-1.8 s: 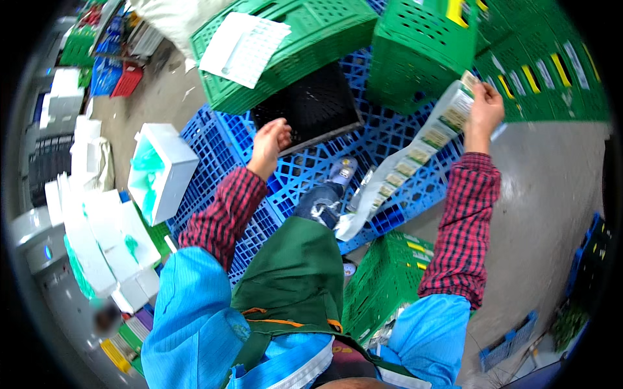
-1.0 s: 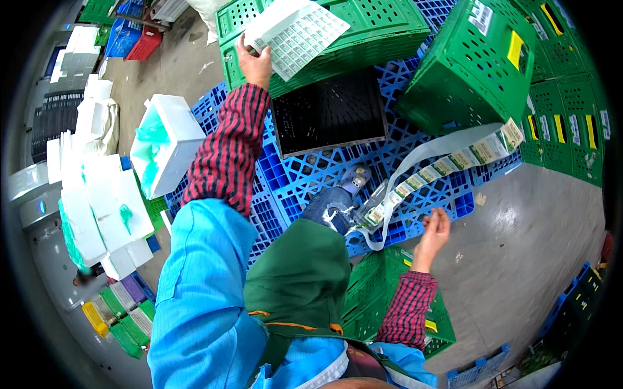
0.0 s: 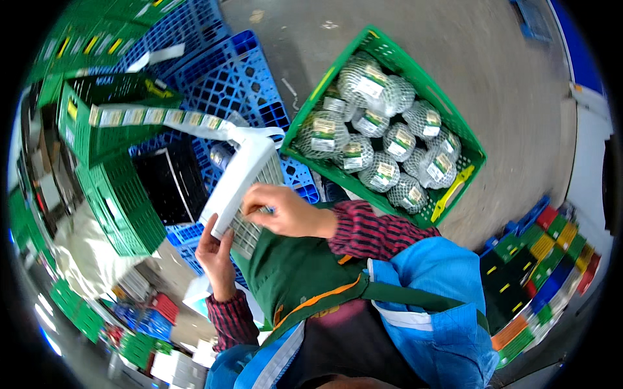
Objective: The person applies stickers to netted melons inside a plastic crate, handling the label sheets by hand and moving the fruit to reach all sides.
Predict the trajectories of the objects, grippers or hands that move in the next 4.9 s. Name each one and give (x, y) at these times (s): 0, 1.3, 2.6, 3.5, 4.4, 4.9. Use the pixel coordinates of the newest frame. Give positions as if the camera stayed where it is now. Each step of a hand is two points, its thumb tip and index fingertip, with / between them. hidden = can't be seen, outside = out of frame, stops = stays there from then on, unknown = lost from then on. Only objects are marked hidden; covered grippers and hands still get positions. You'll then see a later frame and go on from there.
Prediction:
sheet of small green stickers: (248, 194) (366, 221) (413, 229) (341, 237) (331, 253) (335, 243)
left hand: (230, 232)/(215, 215) (300, 228)/(298, 200) (352, 186)/(351, 188) (289, 214)/(284, 216) (299, 226)/(298, 229) (294, 214)/(297, 218)
right hand: (251, 214)/(252, 210) (389, 195)/(390, 184) (421, 220)/(425, 215) (373, 236)/(372, 233) (428, 123)/(439, 125) (396, 143)/(396, 148)

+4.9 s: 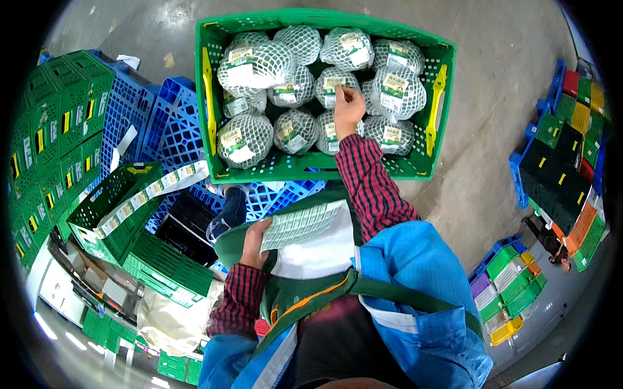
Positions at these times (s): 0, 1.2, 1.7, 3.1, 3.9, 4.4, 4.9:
sheet of small green stickers: (308, 235) (322, 215) (331, 208) (352, 167) (358, 199) (346, 208) (343, 209)
melon in white foam net: (397, 92) (397, 92) (397, 93) (348, 83) stops
left hand: (268, 219)/(273, 221) (272, 196)/(277, 197) (292, 172)/(302, 174) (297, 131)/(296, 128) (320, 161)/(319, 166) (307, 175)/(306, 185) (304, 181)/(303, 182)
right hand: (338, 88)/(343, 92) (401, 103)/(413, 99) (421, 94)/(436, 89) (414, 58)/(415, 56) (370, 180)/(376, 175) (407, 107)/(406, 106) (381, 133)/(379, 128)

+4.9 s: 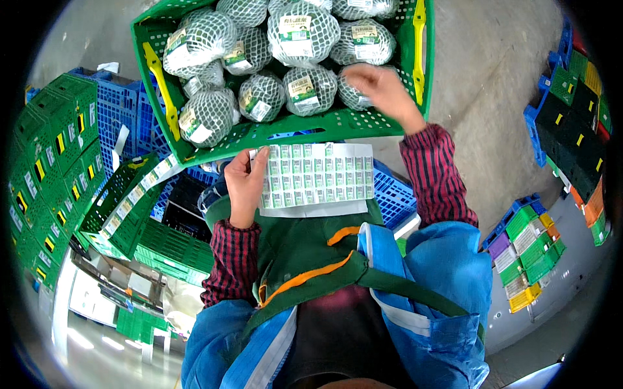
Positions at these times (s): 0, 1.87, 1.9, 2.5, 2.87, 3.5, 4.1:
sheet of small green stickers: (315, 178) (314, 194) (313, 194) (301, 197) (282, 200) (281, 199) (287, 202)
left hand: (264, 151)/(267, 153) (264, 170)/(265, 180) (263, 171)/(264, 181) (251, 183)/(255, 186) (241, 183)/(246, 185) (237, 189)/(244, 192) (240, 189)/(247, 195)
right hand: (350, 84)/(349, 78) (329, 126)/(330, 125) (332, 118)/(333, 117) (309, 101)/(312, 98) (265, 177)/(262, 170) (265, 95)/(270, 90) (308, 59)/(347, 26)

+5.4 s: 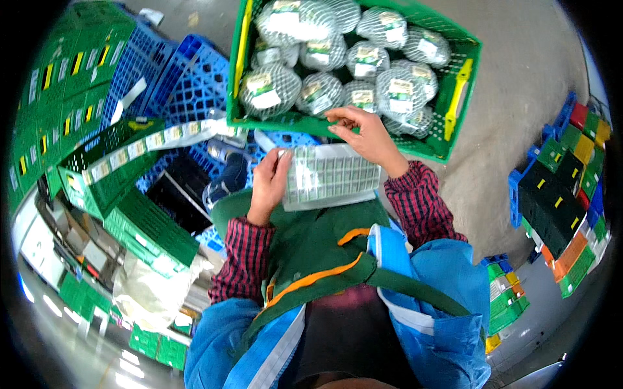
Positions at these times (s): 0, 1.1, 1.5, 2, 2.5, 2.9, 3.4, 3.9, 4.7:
sheet of small green stickers: (331, 176) (301, 186) (307, 180) (314, 174) (308, 171) (311, 182) (310, 164) (296, 175) (292, 170)
melon in white foam net: (297, 21) (297, 21) (290, 20) (404, 38) (400, 51) stops
left hand: (288, 156)/(289, 155) (255, 170)/(258, 179) (260, 160)/(263, 172) (267, 157)/(275, 160) (267, 147)/(277, 155) (257, 153)/(273, 159) (264, 165)/(272, 160) (247, 170)/(252, 163) (238, 155)/(256, 158)
right hand: (335, 131)/(330, 119) (292, 77)/(302, 67) (303, 39)/outside (413, 67)/(435, 37) (284, 144)/(282, 135) (301, 115)/(301, 115) (332, 51)/(335, 52) (329, 49)/(339, 47) (274, 93)/(276, 97)

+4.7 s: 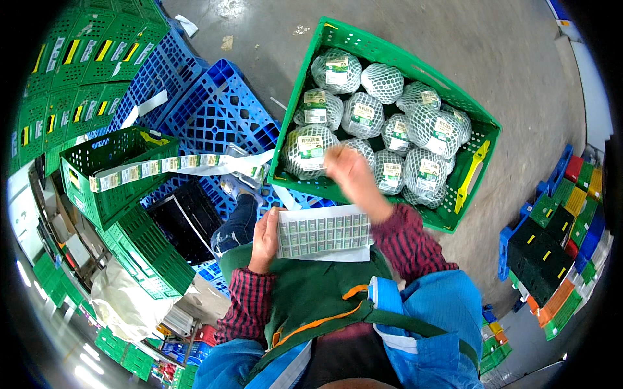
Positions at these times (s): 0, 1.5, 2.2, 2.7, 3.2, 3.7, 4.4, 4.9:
sheet of small green stickers: (324, 233) (324, 250) (317, 254) (315, 243) (307, 245) (283, 229) (285, 233) (291, 230)
melon in white foam net: (310, 151) (364, 146) (387, 142) stops
left hand: (274, 210)/(288, 215) (277, 230)/(288, 236) (261, 232)/(277, 233) (280, 243)/(264, 218) (265, 238)/(265, 234) (245, 237)/(247, 236) (246, 241)/(247, 237) (247, 235)/(246, 232)
right hand: (325, 161)/(326, 164) (363, 166)/(385, 130) (364, 222)/(367, 219) (357, 225)/(353, 208) (352, 218)/(352, 209) (340, 172)/(338, 169) (318, 146)/(322, 143) (328, 198)/(322, 191)

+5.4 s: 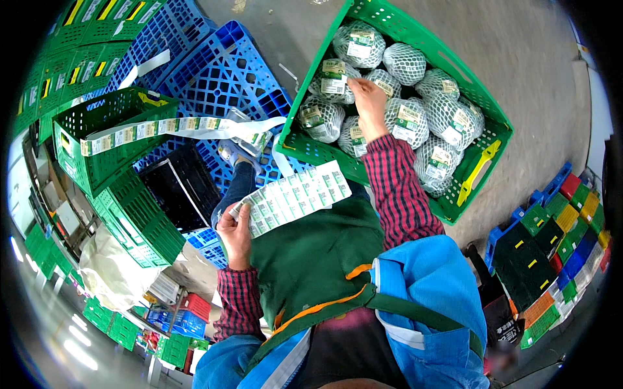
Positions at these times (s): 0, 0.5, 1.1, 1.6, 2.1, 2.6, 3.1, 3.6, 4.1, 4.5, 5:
long strip of product labels: (165, 126) (165, 126) (165, 126) (165, 126) (148, 129) (150, 140) (154, 144) (176, 152) (217, 170) (241, 167) (309, 237)
sheet of small green stickers: (294, 197) (289, 200) (244, 199) (129, 268) (142, 233) stops
single green and white product label: hidden hidden hidden hidden (104, 130) (98, 143) (113, 150) (132, 150) (188, 160) (312, 154) (403, 62)
left hand: (245, 207)/(244, 202) (237, 213)/(238, 210) (214, 228)/(212, 225) (144, 293)/(142, 290) (152, 238)/(149, 241) (100, 142)/(104, 135) (121, 145)/(121, 138) (140, 157)/(137, 145) (205, 174)/(202, 157) (206, 162)/(221, 151) (281, 293)/(330, 292)
right hand: (349, 80)/(350, 82) (323, 115)/(317, 109) (263, 149)/(264, 147) (179, 140)/(178, 126) (112, 132)/(109, 110) (110, 150)/(102, 126) (109, 144)/(112, 141) (127, 138)/(129, 124) (193, 161)/(186, 149) (331, 144)/(327, 140) (411, 59)/(422, 52)

